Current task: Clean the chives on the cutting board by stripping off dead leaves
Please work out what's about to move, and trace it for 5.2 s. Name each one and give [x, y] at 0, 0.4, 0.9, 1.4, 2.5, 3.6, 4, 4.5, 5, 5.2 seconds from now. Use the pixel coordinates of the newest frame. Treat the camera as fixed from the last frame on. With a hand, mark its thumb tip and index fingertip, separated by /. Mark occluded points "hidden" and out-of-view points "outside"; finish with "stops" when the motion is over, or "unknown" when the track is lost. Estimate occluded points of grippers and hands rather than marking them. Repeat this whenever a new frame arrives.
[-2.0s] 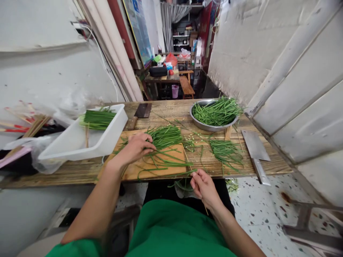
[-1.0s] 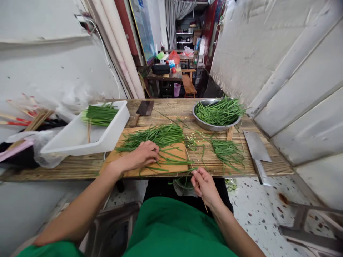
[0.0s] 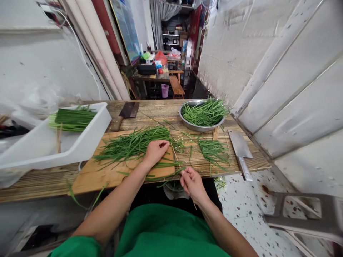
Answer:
left hand: [169, 144]/[170, 144] [169, 145]/[170, 145] [176, 160]/[179, 162] [161, 140]/[161, 139] [167, 141]/[169, 143] [164, 142]/[166, 141] [166, 141]/[168, 142] [166, 142]/[168, 143] stops

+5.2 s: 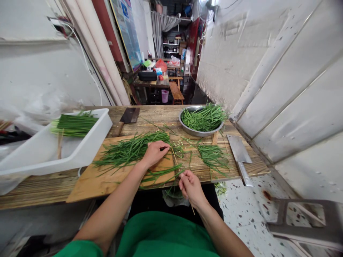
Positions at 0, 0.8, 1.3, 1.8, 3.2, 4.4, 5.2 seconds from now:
left hand: [168, 148]/[171, 148] [168, 161]/[169, 160] [170, 159]/[169, 159] [163, 162]/[163, 165] [169, 150]/[170, 151] [167, 148]/[169, 147] [167, 156]/[169, 157]

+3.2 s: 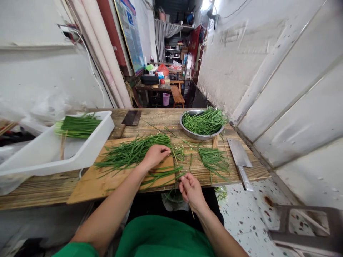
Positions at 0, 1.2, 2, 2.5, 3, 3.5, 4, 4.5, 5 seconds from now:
left hand: [170, 152]/[171, 154] [168, 150]/[170, 149] [168, 158]/[170, 160] [164, 150]/[166, 149] [162, 153]/[161, 155] [162, 152]/[166, 151] [153, 155]/[156, 155] [162, 153]/[163, 155] [163, 153]/[163, 155]

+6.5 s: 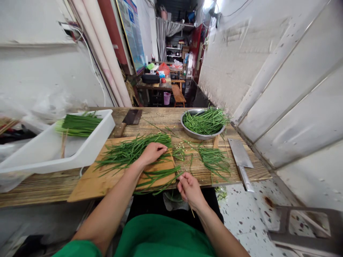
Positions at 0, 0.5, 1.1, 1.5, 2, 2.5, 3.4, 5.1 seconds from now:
bunch of chives threaded on a bamboo skewer: [167, 171] [168, 171] [167, 171] [167, 171] [167, 171] [167, 171] [169, 175] [160, 177]
left hand: [167, 150]/[168, 151] [172, 166]/[174, 167] [169, 158]/[169, 159] [166, 149]/[169, 149] [166, 149]/[169, 148] [165, 150]/[169, 149] [166, 157]/[171, 154] [59, 228]/[59, 228]
right hand: [179, 175]/[180, 180] [179, 174]/[179, 179] [180, 175]/[180, 180] [180, 175]/[180, 180] [180, 175]/[181, 180] [180, 175]/[181, 180] [179, 179]/[181, 187] [176, 180]/[178, 188]

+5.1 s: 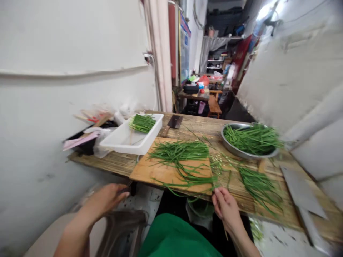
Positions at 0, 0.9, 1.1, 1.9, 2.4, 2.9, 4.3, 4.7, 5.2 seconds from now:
bunch of chives threaded on a bamboo skewer: [198, 181] [212, 145] [205, 155] [282, 165] [232, 154] hidden [204, 175] stops
left hand: [128, 191]/[126, 191] [179, 157]/[179, 142] [161, 157]/[165, 144] [191, 167]/[198, 163] [177, 146]/[181, 142] [201, 154]/[202, 155] [203, 151]/[204, 152] [203, 151]/[206, 150] [205, 153]/[207, 154]
right hand: [215, 190]/[215, 198] [232, 159]/[229, 163] [230, 166]/[228, 172] [293, 183]/[291, 186] [240, 166]/[236, 170] unknown

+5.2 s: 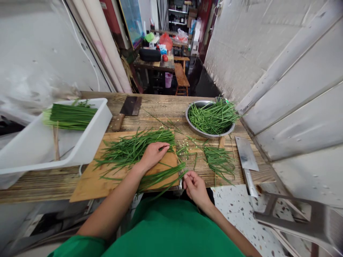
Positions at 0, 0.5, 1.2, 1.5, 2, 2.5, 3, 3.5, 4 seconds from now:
left hand: [168, 148]/[171, 147] [168, 148]/[171, 146] [174, 164]/[177, 166] [167, 151]/[167, 150] [167, 147]/[169, 147] [168, 147]/[169, 148] [176, 161]/[177, 162] [168, 148]/[168, 149] [167, 147]/[166, 149]

